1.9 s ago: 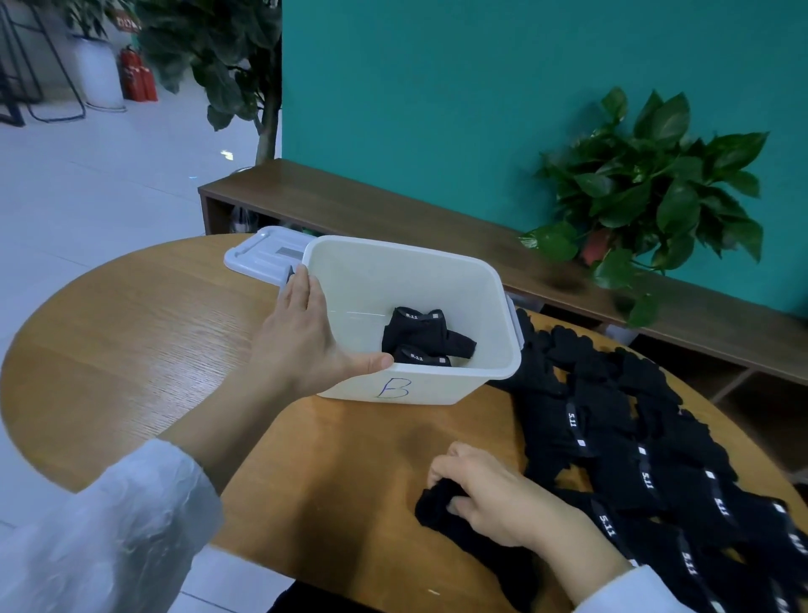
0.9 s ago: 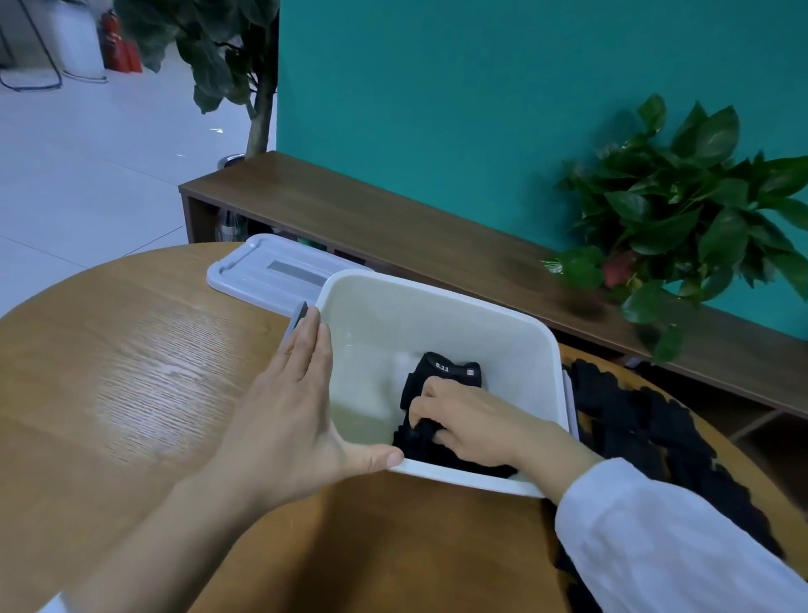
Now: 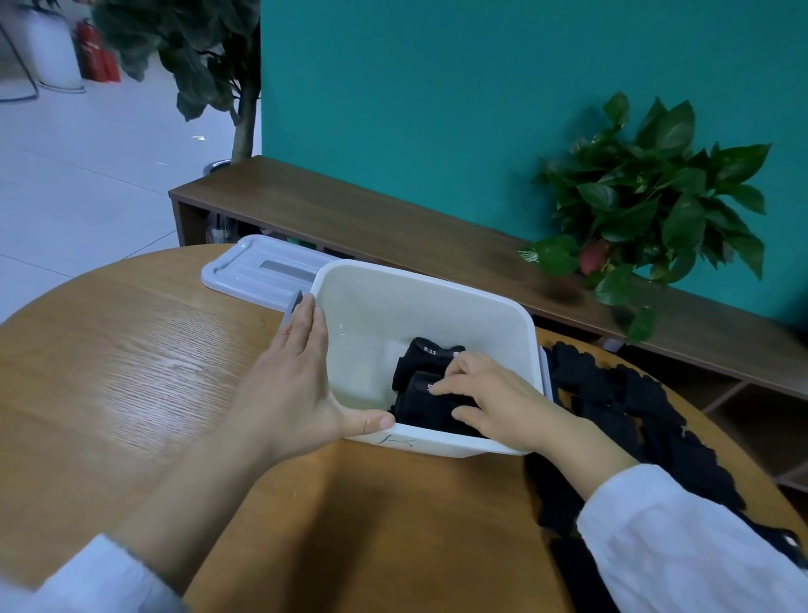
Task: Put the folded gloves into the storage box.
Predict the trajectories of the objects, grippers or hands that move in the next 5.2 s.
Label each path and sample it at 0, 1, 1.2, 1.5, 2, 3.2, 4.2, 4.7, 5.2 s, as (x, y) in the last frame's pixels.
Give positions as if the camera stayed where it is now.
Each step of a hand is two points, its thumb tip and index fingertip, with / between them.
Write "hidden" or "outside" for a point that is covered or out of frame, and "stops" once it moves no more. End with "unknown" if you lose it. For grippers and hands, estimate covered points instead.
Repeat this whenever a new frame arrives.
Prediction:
white plastic storage box marked B: (423, 360) (428, 368) (433, 380) (448, 395) (462, 408) (467, 415) (469, 410) (468, 402) (465, 371)
folded black gloves: (432, 407) (468, 427) stops
folded black gloves: (578, 571) (578, 571) (578, 571) (605, 592) (572, 603) (443, 574) outside (533, 410) (459, 382)
left hand: (399, 420)/(319, 288) (402, 412)/(333, 283) (404, 418)/(340, 286) (410, 429)/(354, 308) (423, 443)/(363, 318) (426, 453)/(364, 306) (430, 444)/(365, 306) (425, 443)/(365, 298) (420, 440)/(357, 297)
right hand: (451, 402)/(423, 377) (483, 379)/(468, 352) (535, 428)/(528, 396) (548, 582)/(579, 541) (569, 602)/(548, 594) (444, 559)/(417, 505) (459, 572)/(432, 548) (498, 356)/(462, 339) (477, 365)/(451, 363)

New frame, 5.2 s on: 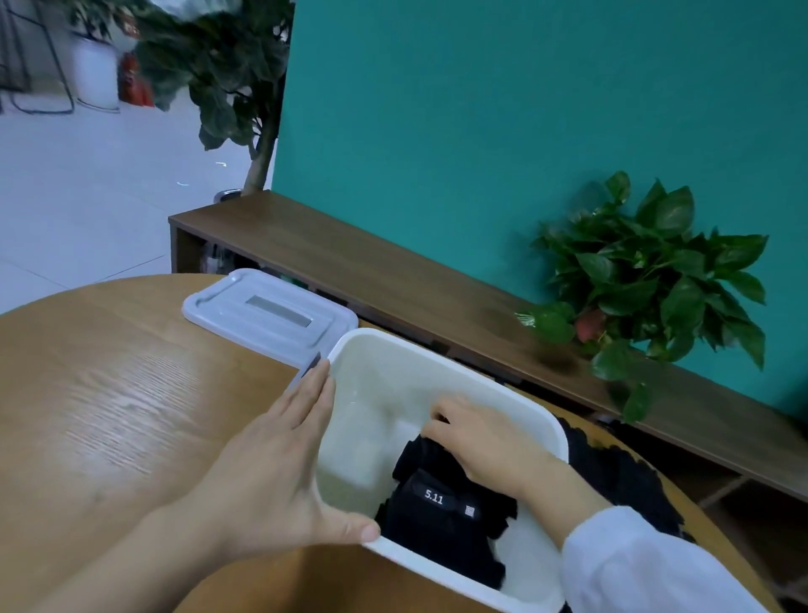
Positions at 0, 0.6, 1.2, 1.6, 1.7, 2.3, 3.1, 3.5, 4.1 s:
white plastic storage box marked B: (436, 468) (440, 470) (443, 468) (444, 466) (443, 467) (432, 477) (390, 459) (382, 462) (382, 462)
left hand: (376, 545)/(331, 359) (382, 540)/(338, 359) (382, 542)/(338, 361) (387, 531)/(341, 357) (386, 534)/(340, 358) (389, 531)/(350, 356) (363, 467)/(330, 351) (475, 595)/(452, 446) outside
right hand: (458, 440)/(430, 434) (445, 452)/(417, 420) (412, 487)/(433, 430) (409, 492)/(432, 437) (408, 486)/(432, 434) (520, 515)/(566, 465) (486, 458)/(494, 454) (539, 575)/(563, 528) outside

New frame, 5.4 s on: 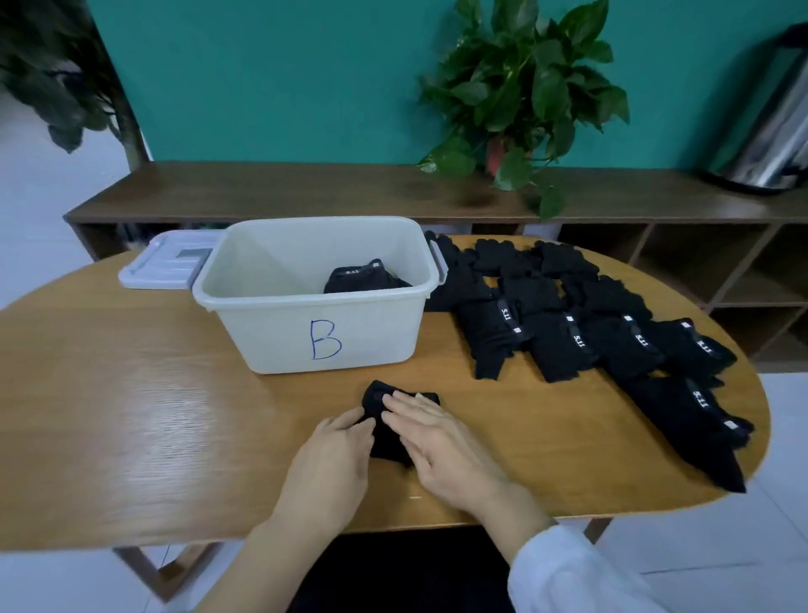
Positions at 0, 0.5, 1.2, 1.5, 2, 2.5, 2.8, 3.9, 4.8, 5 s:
folded black gloves: (394, 423) (389, 422) (386, 424) (387, 427) (396, 386) (340, 228) (353, 272) (362, 289) (371, 284) (373, 283)
left hand: (363, 431)/(372, 426) (361, 415)/(367, 382) (352, 427)/(369, 385) (354, 426)/(367, 380) (354, 388)/(383, 358) (315, 237)/(319, 194) (321, 285)/(333, 247) (337, 311)/(336, 296) (482, 279)/(489, 243) (535, 333)/(542, 303)
right hand: (403, 434)/(379, 408) (412, 412)/(414, 376) (422, 417)/(410, 398) (419, 418)/(403, 389) (426, 391)/(411, 352) (369, 241)/(355, 214) (376, 275)/(359, 257) (396, 299)/(369, 273) (531, 310)/(520, 284) (576, 369)/(567, 342)

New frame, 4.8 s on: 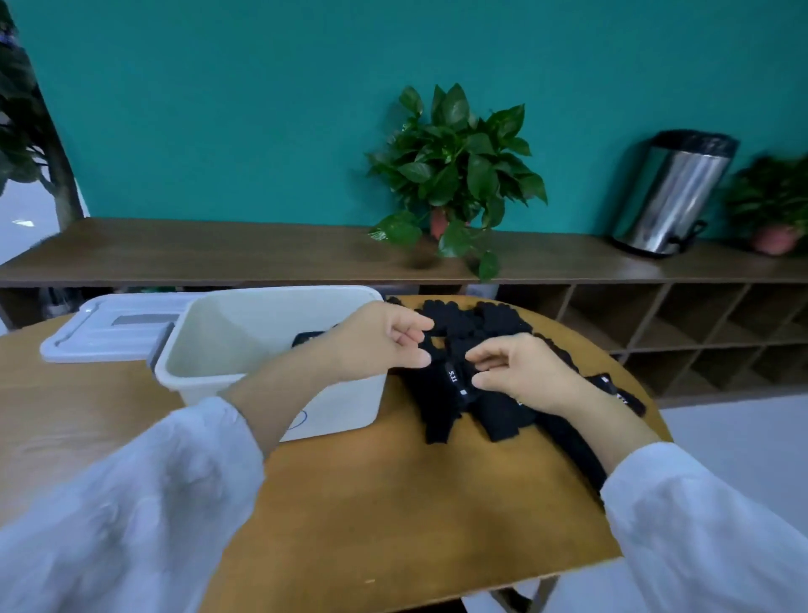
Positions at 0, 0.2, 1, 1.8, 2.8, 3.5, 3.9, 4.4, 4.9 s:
folded black gloves: (583, 452) (583, 452) (610, 466) (445, 502) (384, 504) (388, 498) (384, 378) (316, 299) (316, 326)
left hand: (428, 357)/(433, 322) (478, 402)/(483, 372) (578, 461)/(593, 457) (412, 509)/(427, 509) (352, 493)/(360, 448) (355, 492)/(370, 449) (347, 374)/(359, 333) (287, 306)/(294, 276) (288, 331)/(299, 312)
right hand: (473, 380)/(462, 355) (516, 432)/(507, 406) (611, 513)/(597, 481) (460, 506)/(434, 491) (405, 500)/(407, 462) (415, 494)/(405, 447) (420, 378)/(405, 331) (345, 304)/(331, 276) (339, 326)/(324, 308)

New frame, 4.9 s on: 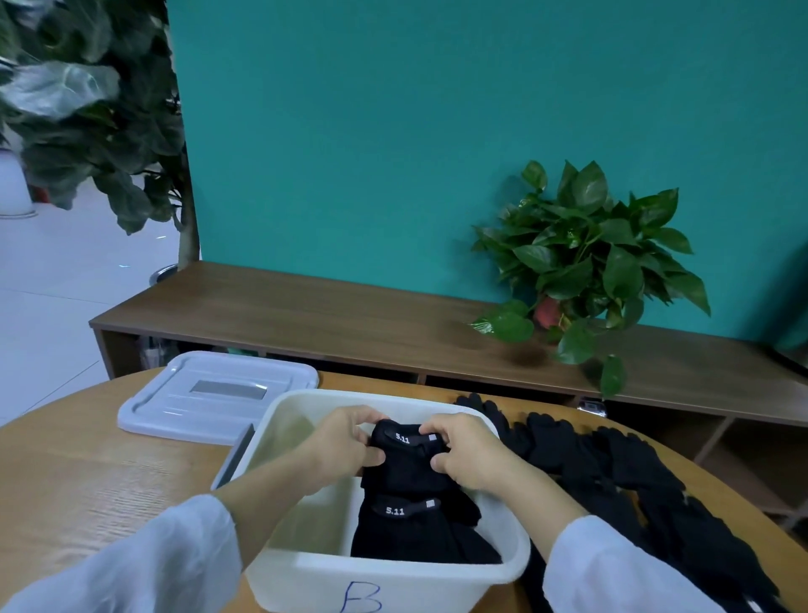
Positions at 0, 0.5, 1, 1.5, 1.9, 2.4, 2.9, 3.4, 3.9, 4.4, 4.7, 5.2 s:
folded black gloves: (408, 461) (413, 465) (424, 472) stops
folded black gloves: (564, 600) (564, 600) (564, 600) (564, 600) (564, 600) (564, 600) outside outside outside outside outside outside
folded black gloves: outside outside outside outside outside outside (637, 612) outside outside outside outside outside
left hand: (373, 457)/(389, 433) (382, 463)/(391, 424) (387, 485)/(403, 456) (391, 447)/(402, 430) (457, 466)/(463, 445) outside/(658, 577) (570, 590)/(596, 553) outside/(590, 606) outside outside outside outside
right hand: (434, 459)/(417, 427) (441, 463)/(428, 432) (462, 481)/(460, 477) (468, 468)/(464, 463) (580, 544)/(568, 505) outside outside/(627, 564) outside outside outside outside outside

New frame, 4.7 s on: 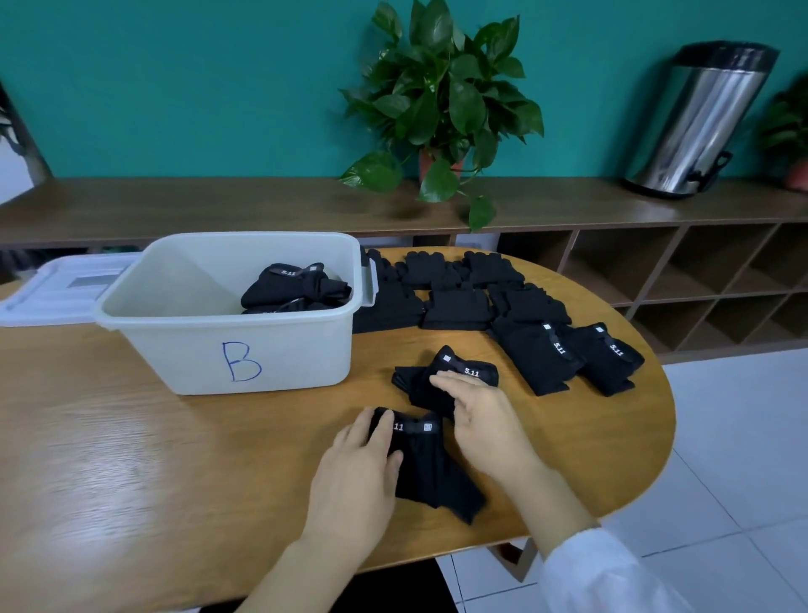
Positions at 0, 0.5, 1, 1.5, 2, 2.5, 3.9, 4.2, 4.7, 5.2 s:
folded black gloves: (419, 458) (394, 456) (397, 465) (407, 306) (281, 286) (296, 315) (295, 324) (296, 312) (285, 304) (285, 304)
folded black gloves: (448, 383) (441, 391) (441, 391) (441, 391) (441, 391) (441, 391) (441, 391) (441, 391) (441, 391) (461, 394)
left hand: (396, 439)/(388, 393) (370, 453)/(380, 397) (364, 465)/(380, 412) (353, 294)/(372, 235) (226, 282)/(240, 239) (247, 325)/(267, 284) (246, 326)/(270, 306) (253, 317)/(273, 279) (371, 319)/(389, 279) (438, 378)/(451, 351)
right hand: (461, 399)/(432, 372) (421, 451)/(426, 402) (424, 460)/(417, 412) (430, 299)/(420, 242) (291, 268)/(288, 235) (301, 293)/(296, 272) (323, 308)/(322, 311) (310, 291)/(320, 296) (412, 321)/(414, 296) (482, 397)/(485, 369)

